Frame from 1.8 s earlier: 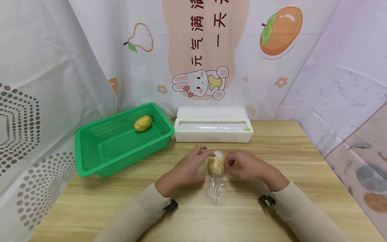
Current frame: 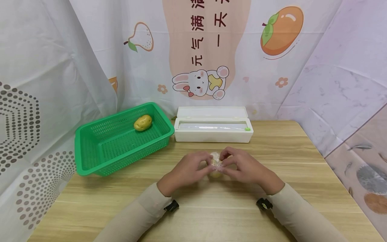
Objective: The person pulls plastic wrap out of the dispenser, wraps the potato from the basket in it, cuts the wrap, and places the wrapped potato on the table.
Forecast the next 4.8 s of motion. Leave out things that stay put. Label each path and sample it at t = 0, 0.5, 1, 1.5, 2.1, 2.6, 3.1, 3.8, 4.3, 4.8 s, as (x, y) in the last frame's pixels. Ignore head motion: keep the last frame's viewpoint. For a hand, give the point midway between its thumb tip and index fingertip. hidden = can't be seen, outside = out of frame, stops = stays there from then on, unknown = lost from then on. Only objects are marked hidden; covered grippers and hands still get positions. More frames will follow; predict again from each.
plastic-wrapped yellow potato: (215, 163) (215, 172) (213, 174) (212, 172) (211, 171) (212, 167) (212, 165) (214, 164) (216, 167) (217, 163)
left hand: (212, 170) (212, 167) (209, 167) (207, 167) (207, 165) (206, 168) (208, 166) (210, 164) (211, 169) (211, 154)
right hand: (219, 173) (219, 172) (219, 170) (214, 172) (218, 170) (215, 171) (214, 167) (216, 164) (218, 163) (221, 154)

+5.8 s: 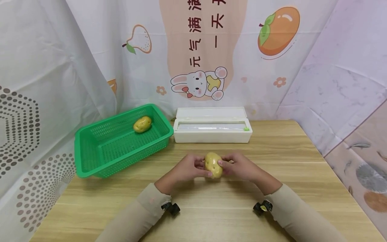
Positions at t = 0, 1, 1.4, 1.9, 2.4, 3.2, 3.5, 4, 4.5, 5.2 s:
plastic-wrapped yellow potato: (213, 165) (213, 168) (214, 167) (214, 168) (227, 161) (259, 153) (271, 151) (283, 151) stops
left hand: (211, 169) (210, 173) (210, 173) (211, 172) (223, 164) (249, 152) (262, 151) (276, 154) stops
right hand: (216, 165) (216, 165) (213, 171) (215, 171) (229, 166) (265, 154) (277, 151) (291, 153) (291, 154) (294, 151)

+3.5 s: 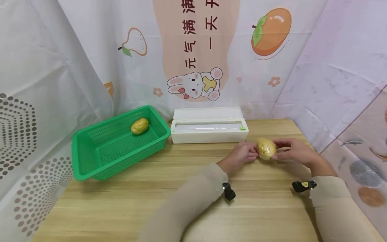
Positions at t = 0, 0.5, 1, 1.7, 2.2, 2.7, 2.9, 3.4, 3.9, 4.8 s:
plastic-wrapped yellow potato: (266, 149) (278, 150) (279, 150) (279, 150) (278, 150) (278, 150) (278, 150) hidden hidden hidden
left hand: (257, 150) (271, 152) (274, 153) (271, 153) (252, 153) (215, 134) (201, 130) (181, 131) (180, 132) (182, 128)
right hand: (272, 150) (286, 151) (286, 152) (289, 149) (283, 140) (258, 131) (250, 129) (236, 130) (236, 131) (236, 127)

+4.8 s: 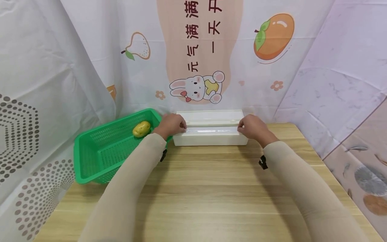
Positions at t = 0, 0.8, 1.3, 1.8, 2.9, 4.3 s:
left hand: (184, 131) (182, 130) (182, 130) (183, 131) (184, 129) (199, 129)

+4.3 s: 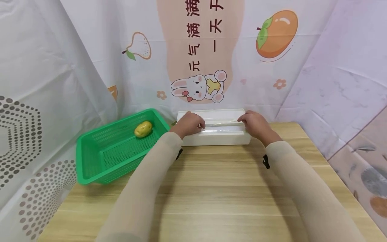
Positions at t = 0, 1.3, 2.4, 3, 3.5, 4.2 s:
clear plastic wrap sheet: (218, 126) (215, 126) (214, 125) (214, 123) (214, 120) (213, 118)
left hand: (201, 129) (186, 128) (183, 122) (180, 118) (178, 113) (176, 107)
right hand: (241, 122) (242, 124) (244, 122) (247, 119) (249, 114) (251, 108)

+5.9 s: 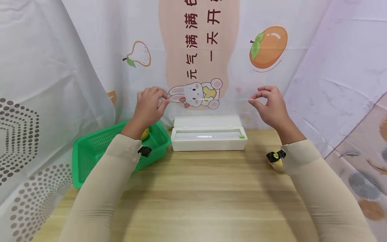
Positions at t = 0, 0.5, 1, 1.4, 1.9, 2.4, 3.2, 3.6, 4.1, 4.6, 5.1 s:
clear plastic wrap sheet: (209, 116) (210, 114) (210, 113) (211, 112) (213, 112) (213, 117) (214, 133) (215, 149) (210, 168) (210, 175) (213, 177)
left hand: (167, 101) (166, 98) (163, 95) (161, 93) (160, 95) (157, 104) (154, 132) (155, 161) (153, 185) (163, 202) (173, 216)
right hand: (251, 101) (255, 98) (258, 96) (261, 93) (264, 93) (268, 102) (275, 134) (272, 163) (251, 210) (246, 215) (255, 218)

